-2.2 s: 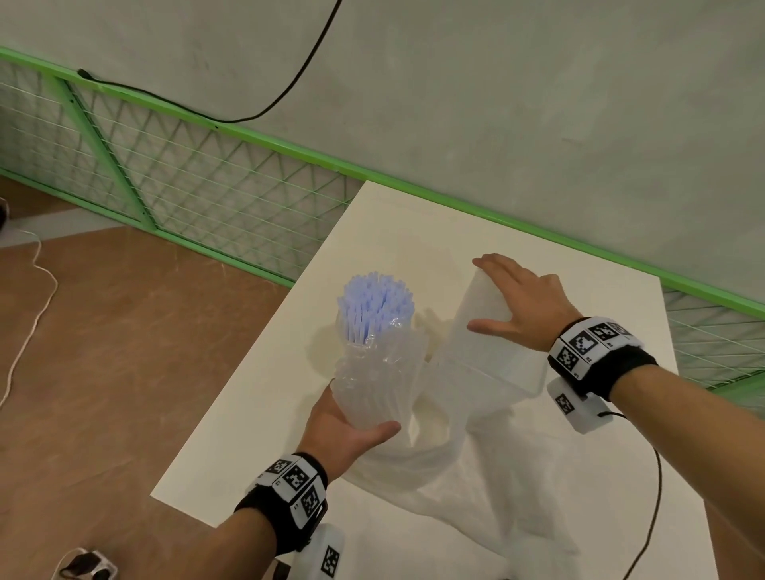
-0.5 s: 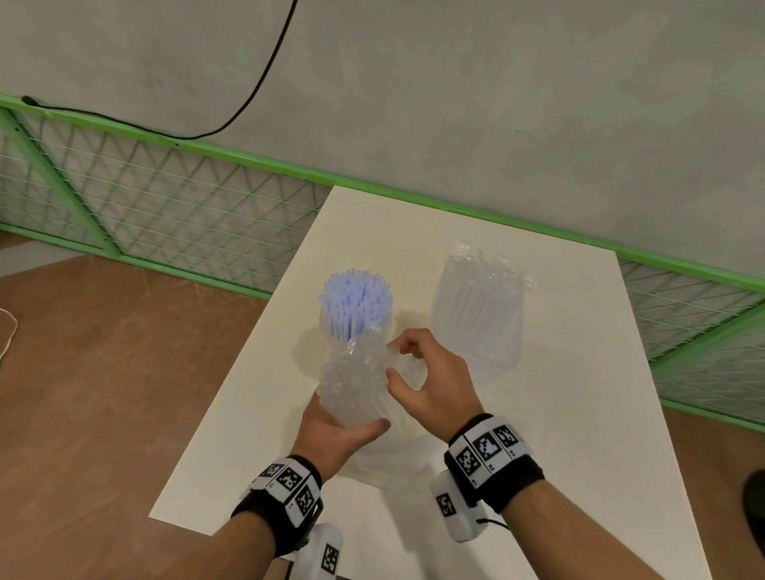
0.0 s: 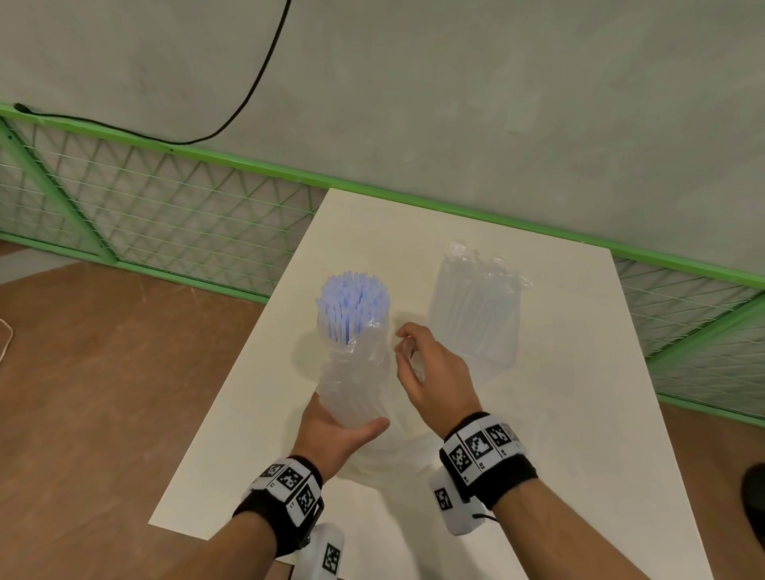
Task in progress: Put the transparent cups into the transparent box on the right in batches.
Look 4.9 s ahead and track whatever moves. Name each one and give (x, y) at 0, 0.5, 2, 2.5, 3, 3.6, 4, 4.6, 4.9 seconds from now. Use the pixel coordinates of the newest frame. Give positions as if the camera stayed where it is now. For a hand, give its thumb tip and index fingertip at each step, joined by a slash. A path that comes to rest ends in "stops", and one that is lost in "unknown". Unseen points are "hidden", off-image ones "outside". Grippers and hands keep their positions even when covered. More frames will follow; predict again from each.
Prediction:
bundle of clear straws: (355, 383) (356, 381) (359, 381) (357, 382) (360, 387) (379, 410) (377, 400) (367, 394) (364, 390)
left hand: (388, 423)/(361, 382) (387, 422)/(362, 380) (387, 418)/(356, 380) (387, 418)/(356, 381) (393, 423)/(364, 375) (401, 460)/(373, 357) (406, 436)/(378, 372) (406, 436)/(367, 366) (401, 431)/(363, 363)
right hand: (398, 356)/(398, 338) (402, 365)/(408, 353) (462, 314)/(459, 266) (453, 326)/(452, 260) (387, 403)/(376, 304) (376, 463)/(383, 335) (351, 453)/(383, 335) (383, 417)/(398, 368) (404, 396)/(410, 365)

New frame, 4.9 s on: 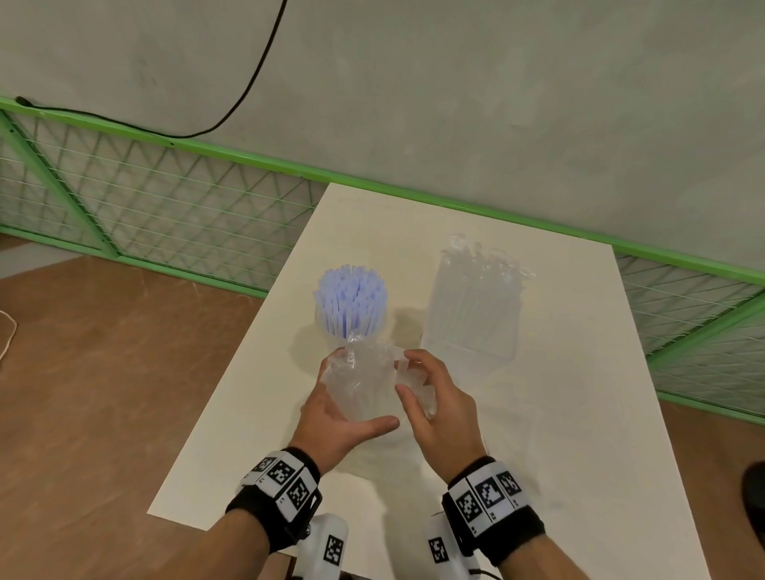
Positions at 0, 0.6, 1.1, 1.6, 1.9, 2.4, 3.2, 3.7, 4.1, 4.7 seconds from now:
bundle of clear straws: (361, 383) (359, 377) (358, 370) (363, 366) (360, 361) (350, 368) (355, 367) stops
small bunch of clear straws: (417, 390) (439, 378) (437, 370) (441, 368) (445, 362) (464, 361) (582, 278) (493, 302) hidden hidden
left hand: (397, 424)/(360, 356) (388, 411)/(354, 355) (390, 403)/(358, 358) (389, 397)/(364, 363) (380, 387)/(361, 358) stops
right hand: (400, 389)/(406, 358) (419, 367)/(421, 351) (418, 356)/(423, 343) (438, 334)/(440, 330) (440, 324)/(446, 314) (476, 318)/(485, 308) (655, 216)/(683, 214) (497, 268)/(506, 258) (458, 305)/(463, 255) (454, 319)/(448, 278)

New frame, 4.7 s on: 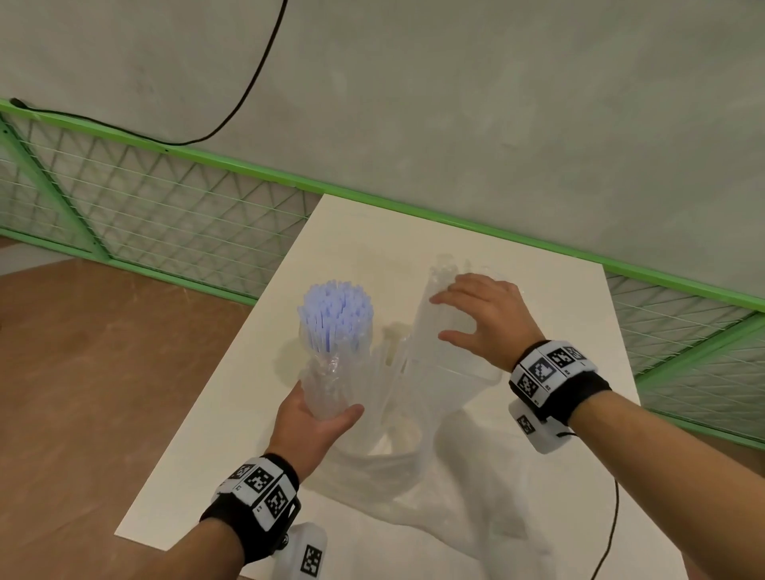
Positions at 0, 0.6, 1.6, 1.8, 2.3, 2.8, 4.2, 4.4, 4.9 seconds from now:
bundle of clear straws: (338, 386) (340, 387) (344, 385) (345, 383) (347, 398) (345, 413) (331, 391) stops
small bunch of clear straws: hidden hidden hidden hidden hidden (385, 393) (391, 391) (414, 362) (532, 277)
left hand: (360, 410)/(340, 379) (361, 411)/(341, 378) (371, 420)/(336, 366) (372, 419)/(341, 365) (369, 441)/(359, 382) (371, 450)/(360, 385) (360, 420)/(346, 388) stops
right hand: (440, 338)/(434, 297) (434, 337)/(441, 319) (447, 322)/(453, 286) (417, 427)/(437, 360) (372, 414)/(387, 331) (369, 417)/(361, 370) (364, 389)/(374, 375) (387, 351)/(403, 337) (546, 198)/(578, 196)

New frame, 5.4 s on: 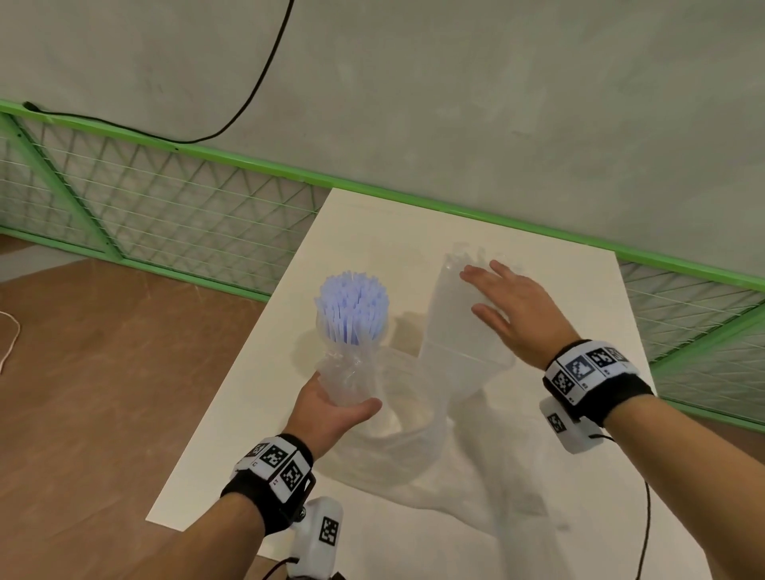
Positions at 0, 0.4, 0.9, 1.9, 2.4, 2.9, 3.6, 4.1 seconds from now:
bundle of clear straws: (350, 377) (353, 378) (365, 395) (353, 389) (365, 382) (377, 367) stops
small bunch of clear straws: hidden hidden hidden (394, 380) (416, 377) (442, 380) (543, 270) (528, 279)
left hand: (379, 405)/(361, 369) (383, 409)/(363, 368) (395, 424)/(378, 378) (384, 414)/(380, 395) (396, 396)/(388, 381) (396, 382)/(391, 374) (393, 384)/(387, 382) (394, 386)/(388, 384)
right hand: (472, 306)/(462, 275) (448, 331)/(439, 284) (373, 425)/(363, 341) (378, 403)/(381, 362) (394, 376)/(394, 361) (415, 373)/(417, 372) (573, 199)/(595, 196) (559, 192)/(580, 187)

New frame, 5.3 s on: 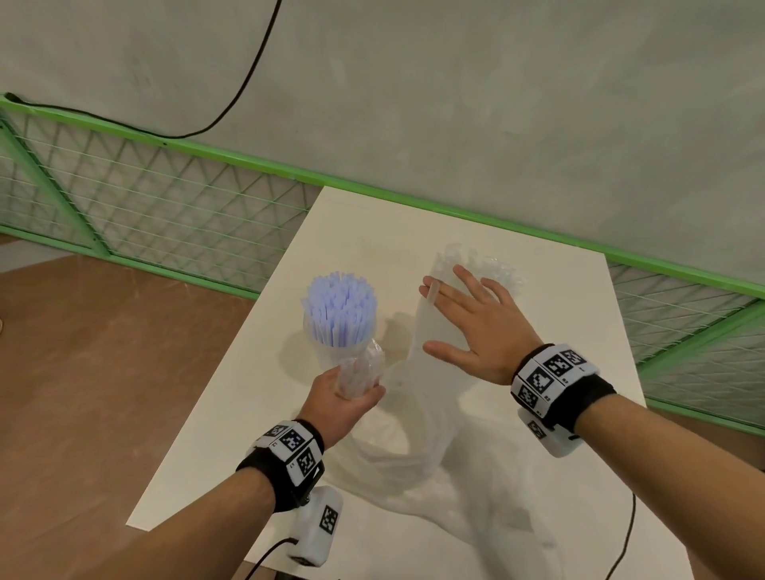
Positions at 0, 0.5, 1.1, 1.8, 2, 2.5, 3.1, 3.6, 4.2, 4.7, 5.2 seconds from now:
bundle of clear straws: (360, 371) (360, 371) (359, 374) (362, 376) (360, 385) (378, 379) (524, 282) (473, 316) hidden hidden hidden
left hand: (382, 386)/(377, 384) (382, 387)/(375, 386) (382, 388)/(375, 387) (386, 389)/(377, 388) (390, 392)/(377, 390) (388, 423)/(369, 375) (447, 361)/(457, 355) (435, 338)/(443, 332) (450, 357)/(480, 297) (431, 380)/(450, 333) (434, 377)/(462, 324)
right hand: (429, 339)/(423, 287) (423, 310)/(418, 282) (427, 321)/(415, 294) (434, 310)/(430, 301) (369, 364)/(364, 318) (375, 328)/(385, 334) (554, 177)/(557, 195) (473, 269)/(482, 273) (473, 357)/(490, 303) (485, 383)/(481, 321) (493, 396)/(495, 331)

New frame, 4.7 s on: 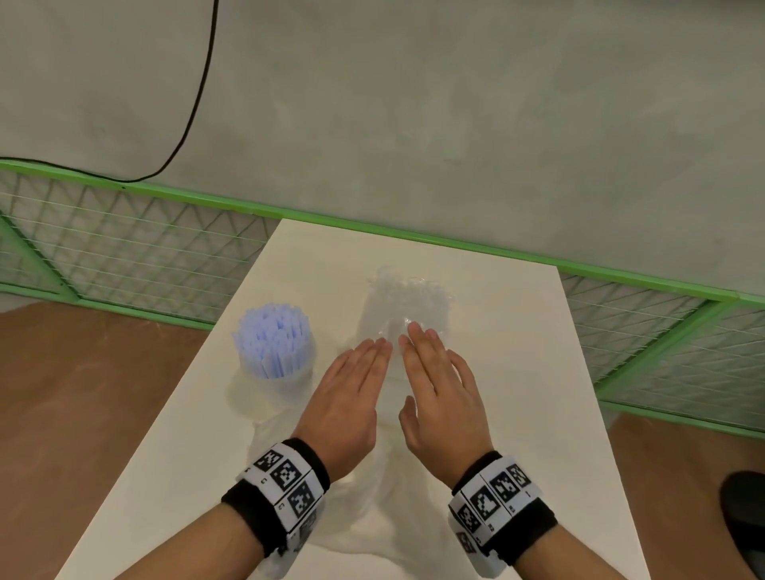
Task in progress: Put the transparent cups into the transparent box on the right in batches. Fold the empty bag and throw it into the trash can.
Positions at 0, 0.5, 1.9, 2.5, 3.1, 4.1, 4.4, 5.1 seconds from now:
left hand: (359, 405)/(381, 356) (361, 402)/(389, 346) (359, 350)/(384, 313) (398, 308)/(396, 274) (400, 321)/(397, 272) (400, 294)/(397, 257) (391, 310)/(389, 280) (283, 458)/(292, 449)
right hand: (417, 404)/(408, 341) (424, 416)/(420, 350) (417, 405)/(403, 363) (409, 300)/(432, 285) (412, 308)/(419, 267) (415, 304)/(422, 272) (404, 301)/(418, 273) (421, 427)/(409, 418)

